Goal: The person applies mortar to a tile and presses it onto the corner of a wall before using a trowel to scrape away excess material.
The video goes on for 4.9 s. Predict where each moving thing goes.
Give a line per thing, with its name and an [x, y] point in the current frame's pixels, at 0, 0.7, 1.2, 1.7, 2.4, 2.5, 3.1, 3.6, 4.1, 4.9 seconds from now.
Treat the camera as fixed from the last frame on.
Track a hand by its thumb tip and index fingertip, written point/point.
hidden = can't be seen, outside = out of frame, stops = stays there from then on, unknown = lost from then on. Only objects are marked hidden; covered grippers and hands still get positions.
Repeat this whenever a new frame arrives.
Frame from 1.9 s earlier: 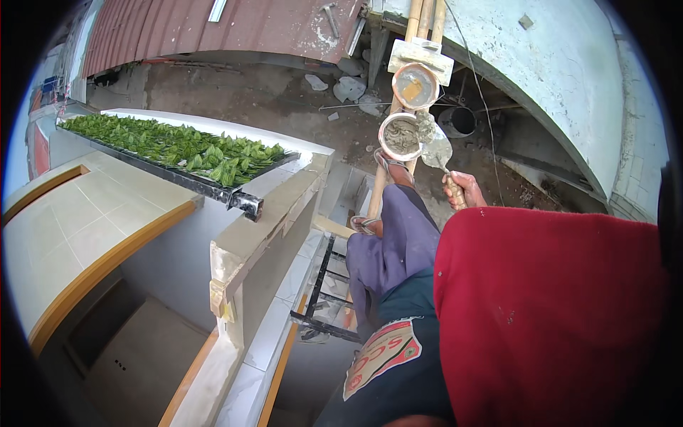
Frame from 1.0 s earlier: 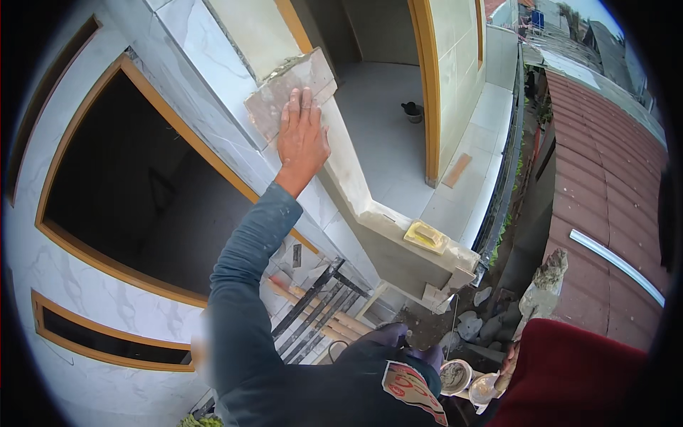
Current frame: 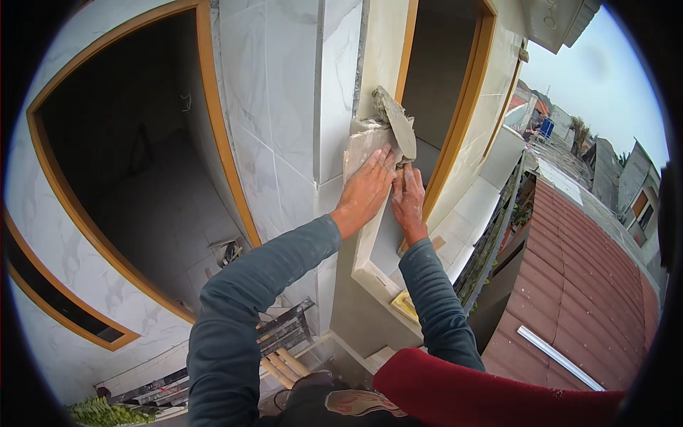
pointed trowel with wooden handle: [406, 141] [448, 161] [444, 155] [444, 121] [436, 119] [436, 119] [436, 119] [436, 119] [435, 142] [442, 143]
left hand: [379, 188]/[390, 163] [377, 185]/[390, 161] [372, 178]/[383, 156] [373, 177]/[380, 157] [362, 157]/[337, 134] [365, 153]/[343, 132] [363, 153]/[345, 135] [373, 178]/[380, 153] stops
right hand: [393, 174]/[405, 158] [445, 200]/[454, 185] [454, 197]/[458, 180] [414, 152]/[422, 152] [395, 128]/[402, 127] [395, 128]/[403, 126] [395, 127]/[402, 127] [414, 138]/[414, 140] [447, 178]/[454, 165] [451, 177]/[459, 173]

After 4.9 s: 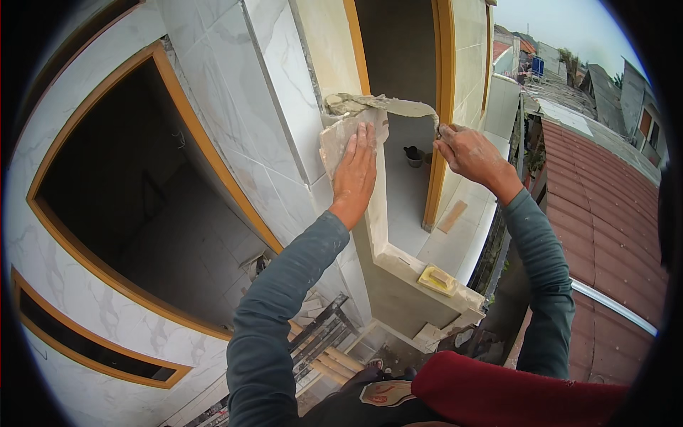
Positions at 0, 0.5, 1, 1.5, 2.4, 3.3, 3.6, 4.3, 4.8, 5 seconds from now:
pointed trowel with wooden handle: [420, 110] [413, 106] [417, 98] [407, 103] [412, 110] [410, 107] [421, 105] [480, 268] [489, 378] [479, 373]
rectangular beige tile piece: [352, 137] [354, 134] [354, 133] [355, 138] [352, 136] [354, 135] [356, 133] [342, 128] [330, 120] [326, 117]
left hand: [365, 161]/[368, 136] [367, 159]/[369, 134] [366, 161]/[371, 134] [369, 160]/[372, 134] [366, 160]/[369, 136] [366, 162]/[368, 136] [368, 161]/[372, 135] [343, 153]/[357, 128] [327, 140]/[343, 117] [326, 138]/[339, 115]
right hand: [439, 143]/[447, 135] [433, 140]/[439, 133] [439, 133]/[442, 115] [433, 130]/[433, 115] [428, 143]/[438, 141] [429, 141]/[450, 148] [429, 140]/[434, 155] [483, 296]/[462, 296] [477, 393]/[467, 388] [470, 388]/[458, 384]

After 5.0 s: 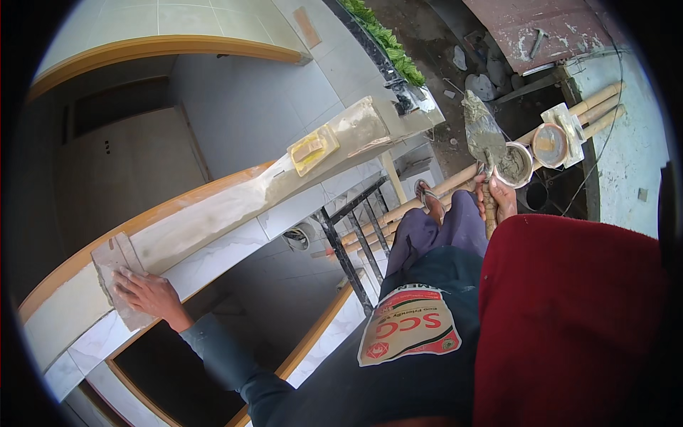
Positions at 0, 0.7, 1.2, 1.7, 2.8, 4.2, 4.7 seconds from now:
pointed trowel with wooden handle: [487, 147] [487, 175] [503, 188] [504, 193] [509, 198] [119, 176] [90, 233]
rectangular beige tile piece: [124, 281] [119, 280] hidden hidden [92, 275] [133, 262] [133, 250]
left hand: [140, 274]/[120, 267] [131, 280]/[114, 272] [133, 253]/[114, 244] [155, 230]/[136, 217] [113, 281]/[93, 277] [154, 252]/[133, 245] [153, 240]/[130, 238]
right hand: [494, 177]/[478, 180] [481, 193]/[472, 194] [490, 197]/[494, 199] [492, 200]/[499, 204] [506, 206]/[499, 205] [164, 192]/[154, 168] [115, 226]/[104, 214]

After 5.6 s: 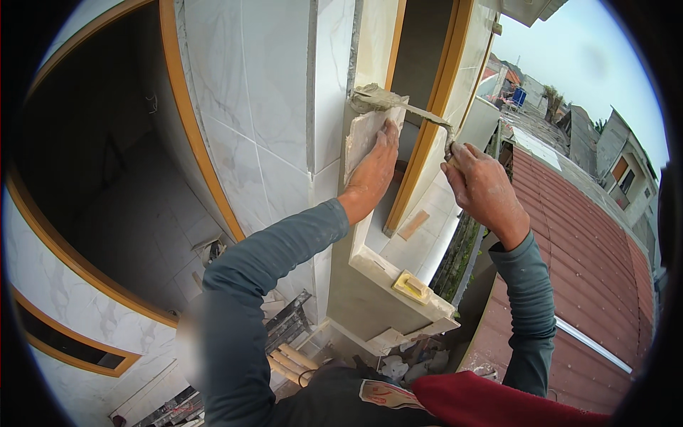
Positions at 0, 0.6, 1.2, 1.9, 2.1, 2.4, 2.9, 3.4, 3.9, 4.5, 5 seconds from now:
pointed trowel with wooden handle: [435, 118] [435, 116] [439, 117] [441, 109] [434, 116] [431, 126] [439, 123] [433, 119] [448, 137] [433, 118] [458, 108]
right hand: [450, 165]/[456, 154] [449, 160]/[455, 153] [450, 157]/[457, 153] [456, 148]/[462, 145] [446, 160]/[453, 151] [442, 175]/[450, 164] [453, 166]/[458, 154] [449, 165]/[453, 153] [463, 184]/[466, 164] [456, 156]/[456, 138] [470, 147]/[474, 134]

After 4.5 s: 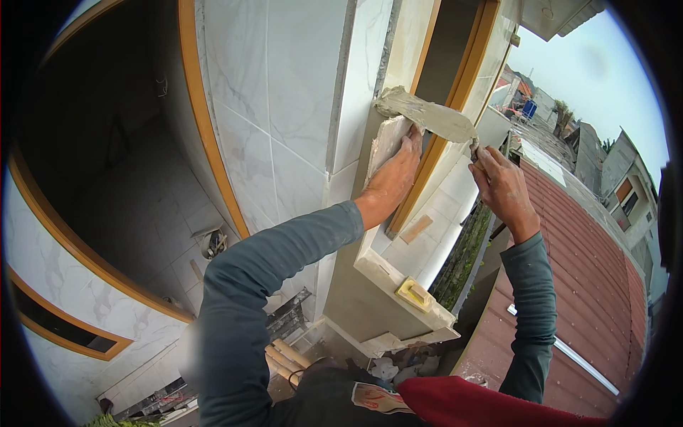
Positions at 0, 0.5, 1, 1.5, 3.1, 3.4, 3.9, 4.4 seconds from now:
pointed trowel with wooden handle: [456, 127] [480, 119] [452, 92] [430, 103] [436, 94] [420, 94] [422, 91] [438, 118]
rectangular beige tile piece: [390, 144] [397, 136] [385, 135] [377, 137] [376, 133] [375, 131] [376, 132] [373, 139]
left hand: [402, 170]/[415, 140] [402, 169]/[413, 140] [393, 169]/[400, 143] [390, 170]/[396, 148] stops
right hand: [475, 168]/[477, 150] [488, 159]/[493, 147] [462, 117]/[465, 110] [442, 123]/[443, 115] [444, 122]/[444, 115] [439, 116]/[441, 108] [437, 120]/[439, 111] [452, 141]/[454, 129]

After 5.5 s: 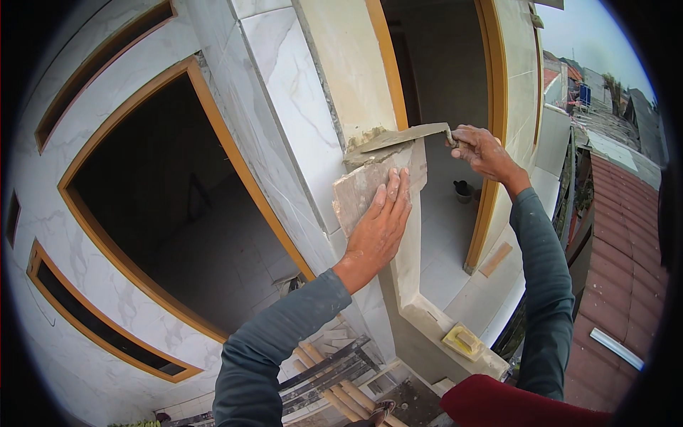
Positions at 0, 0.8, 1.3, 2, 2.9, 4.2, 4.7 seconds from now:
pointed trowel with wooden handle: [428, 129] [436, 134] [453, 125] [449, 125] [431, 179] [489, 295] [480, 295]
rectangular beige tile piece: [379, 181] [381, 181] [383, 180] [392, 185] [308, 307] [394, 338] [395, 344]
right hand: [455, 151]/[455, 142] [461, 157]/[460, 145] [430, 161]/[436, 158] [420, 156]/[425, 154] [439, 199]/[429, 219] [444, 336]/[458, 332] [440, 342]/[453, 338]

